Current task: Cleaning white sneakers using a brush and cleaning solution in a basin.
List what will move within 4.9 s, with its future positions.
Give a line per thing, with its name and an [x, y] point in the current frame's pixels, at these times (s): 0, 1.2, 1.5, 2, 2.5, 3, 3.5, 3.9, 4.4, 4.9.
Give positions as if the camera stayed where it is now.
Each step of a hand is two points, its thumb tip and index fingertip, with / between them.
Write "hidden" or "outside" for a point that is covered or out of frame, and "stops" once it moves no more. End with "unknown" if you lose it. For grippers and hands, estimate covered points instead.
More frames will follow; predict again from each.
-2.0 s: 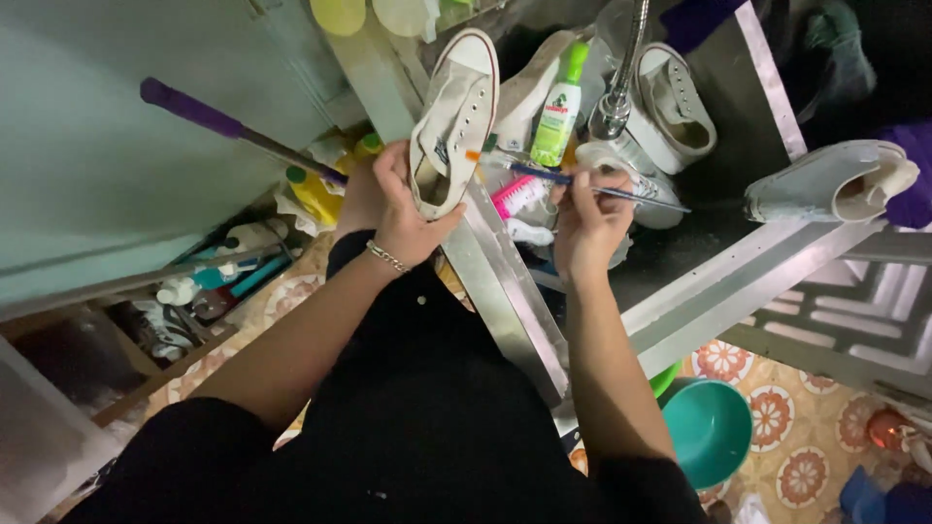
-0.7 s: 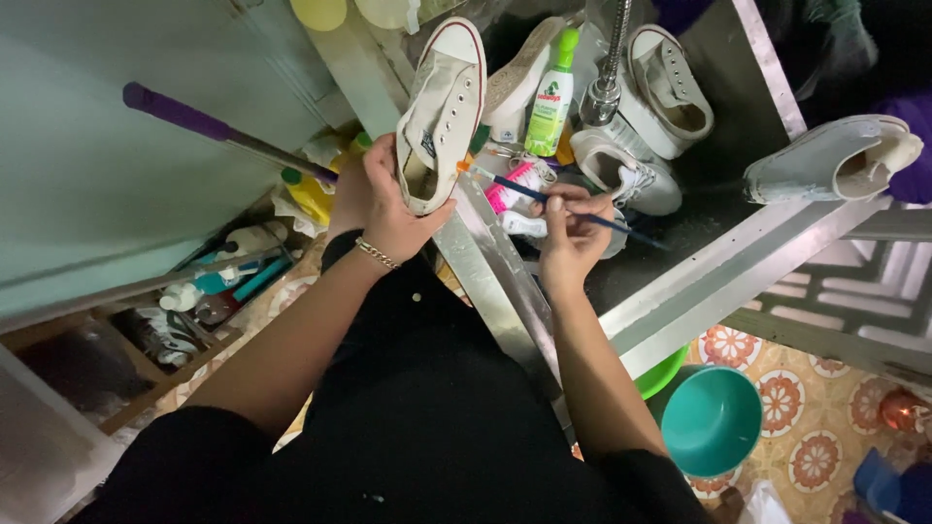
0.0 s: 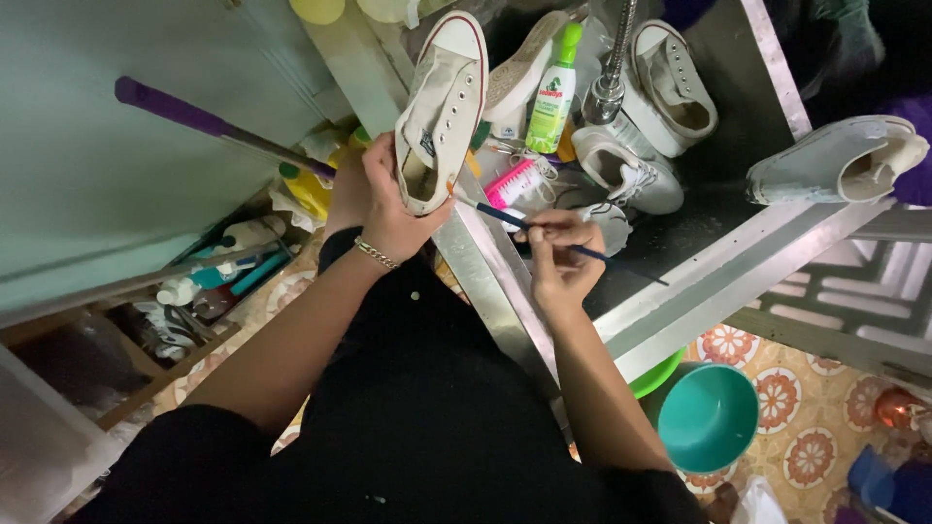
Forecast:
white canvas sneaker with red sole stripe: [441, 112] [441, 109] [443, 108] [437, 127] [443, 117] [446, 121] [451, 121] [450, 119] [470, 139] [472, 141]
blue paintbrush with orange bristles: [556, 237] [562, 226] [588, 149] outside [580, 132] [565, 200] [571, 205] [576, 211] [597, 226] [598, 231]
left hand: [452, 197]/[396, 135] [454, 197]/[396, 137] [457, 196]/[395, 134] [450, 197]/[398, 137] [462, 189]/[413, 134] [463, 191]/[413, 133] [461, 197]/[417, 132] [456, 188]/[420, 131] [499, 194]/[445, 130] [493, 195]/[460, 139]
right hand: [536, 224]/[554, 240] [540, 213]/[554, 228] [594, 138]/[610, 158] outside [588, 117]/[596, 134] [567, 189]/[574, 198] [570, 193]/[579, 204] [573, 200]/[583, 210] [606, 217]/[619, 232] [607, 220]/[622, 236]

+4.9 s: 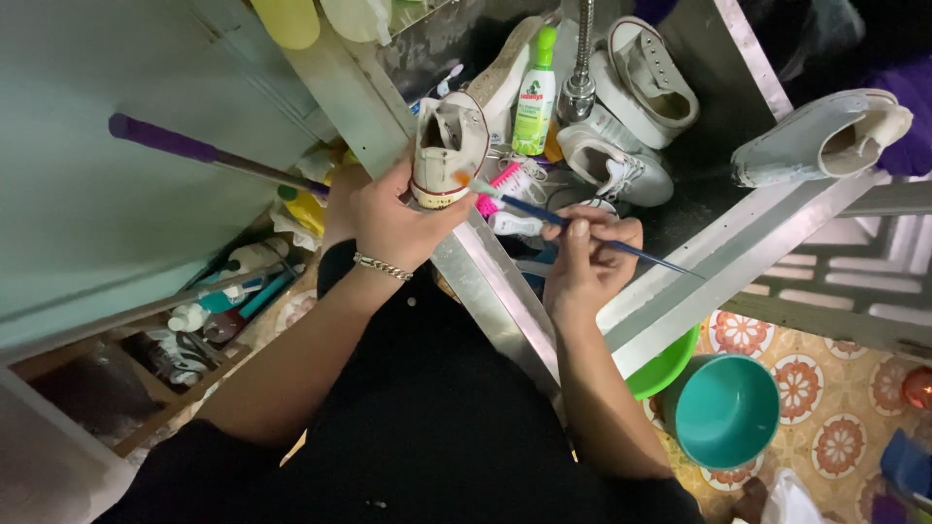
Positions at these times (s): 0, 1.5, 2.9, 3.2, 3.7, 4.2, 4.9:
white canvas sneaker with red sole stripe: [449, 148] [421, 161] [445, 144] [444, 144] [447, 140] [437, 143] [412, 152]
blue paintbrush with orange bristles: [578, 227] outside [613, 199] [614, 205] [611, 223] [643, 157] outside
left hand: [473, 199]/[436, 147] [448, 190]/[389, 166] [478, 181]/[420, 151] [477, 184]/[425, 150] [475, 184]/[427, 148] [458, 182]/[412, 151] [433, 187]/[376, 159]
right hand: [585, 216]/[602, 231] outside [619, 181]/[640, 198] [614, 188]/[640, 207] [602, 206]/[624, 226] [642, 135]/[662, 152] outside

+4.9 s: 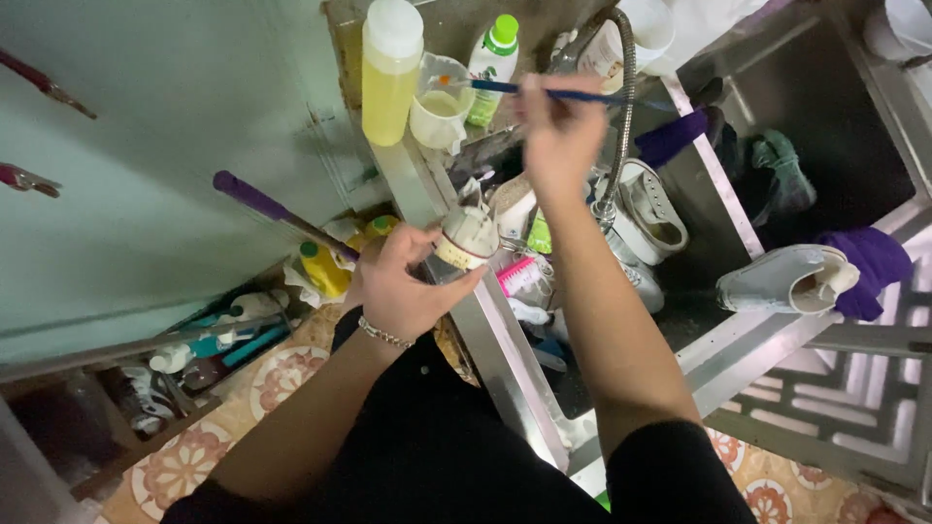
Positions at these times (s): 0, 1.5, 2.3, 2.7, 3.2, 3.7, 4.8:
white canvas sneaker with red sole stripe: [465, 240] [470, 220] [482, 235] [489, 246] [500, 242] stops
blue paintbrush with orange bristles: [553, 93] [586, 275] [511, 90] [520, 89] [612, 321] [600, 384] [605, 391]
left hand: [476, 270]/[434, 243] [484, 250]/[425, 227] [472, 307]/[470, 290] [474, 307]/[471, 293] [496, 311]/[497, 312] [488, 301]/[487, 312] [496, 301]/[492, 298]
right hand: [528, 83]/[546, 85] [590, 266]/[596, 275] [486, 83]/[498, 87] [496, 81]/[508, 83] [616, 301]/[631, 324] [588, 364]/[602, 387] [596, 378]/[610, 398]

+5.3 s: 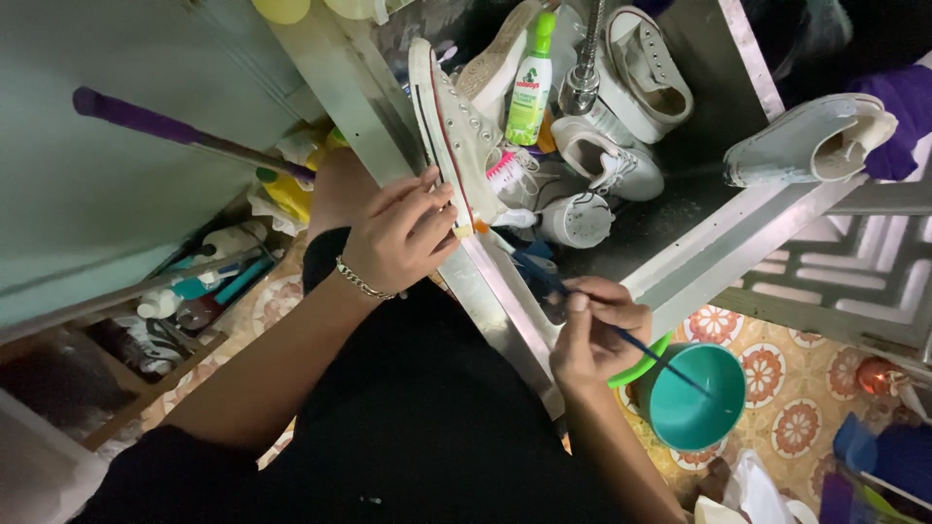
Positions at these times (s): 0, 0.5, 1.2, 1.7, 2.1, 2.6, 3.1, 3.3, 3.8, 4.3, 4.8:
white canvas sneaker with red sole stripe: [453, 138] [448, 145] [456, 151] stops
blue paintbrush with orange bristles: [591, 309] [620, 222] outside outside [580, 144] [582, 181] [583, 204] [605, 154] outside [601, 178] [584, 245]
left hand: [463, 211]/[453, 207] [448, 224]/[444, 217] [441, 227]/[437, 229] [439, 228]/[437, 232] [434, 221]/[441, 233] [433, 220]/[443, 232] [431, 218]/[446, 232] [433, 223]/[448, 230] [442, 233]/[444, 224] [442, 224]/[452, 228] [443, 222]/[451, 229]
right hand: [577, 292]/[593, 312] [605, 205]/[622, 230] outside outside [568, 118]/[576, 133] [576, 150]/[585, 176] [564, 176]/[571, 200] [583, 121]/[598, 144] outside [594, 153]/[612, 173] [555, 217]/[573, 237]

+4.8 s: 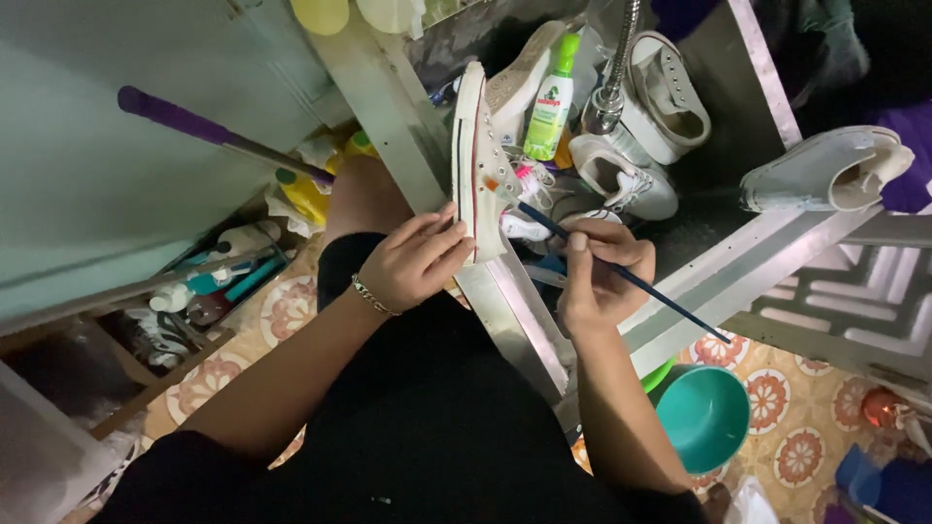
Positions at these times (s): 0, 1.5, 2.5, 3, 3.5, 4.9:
blue paintbrush with orange bristles: [604, 261] outside [611, 284] [595, 314] [600, 317] [629, 216]
right hand: [576, 232]/[593, 251] outside [598, 263]/[613, 279] [574, 297]/[592, 310] [589, 303]/[606, 317] [628, 198]/[640, 211]

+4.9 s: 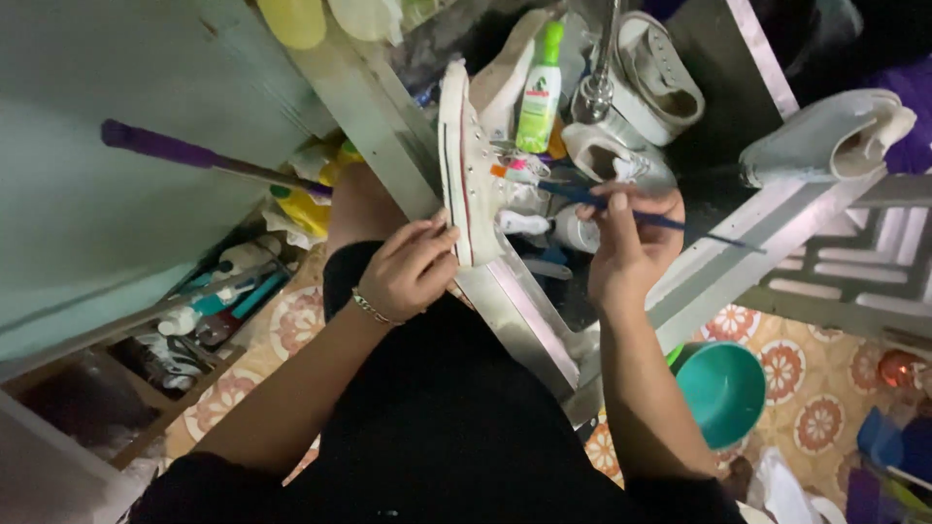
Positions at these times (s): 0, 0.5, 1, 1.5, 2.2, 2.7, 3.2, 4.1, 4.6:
blue paintbrush with orange bristles: [623, 210] [631, 240] [625, 244] [620, 247] [624, 291] [600, 268] [601, 283] [608, 245] outside
right hand: [621, 191]/[634, 204] [630, 225]/[640, 239] [616, 228]/[631, 238] [610, 233]/[625, 242] [602, 274]/[622, 289] [582, 252]/[601, 267] [575, 266]/[599, 282] [588, 230]/[609, 245] outside

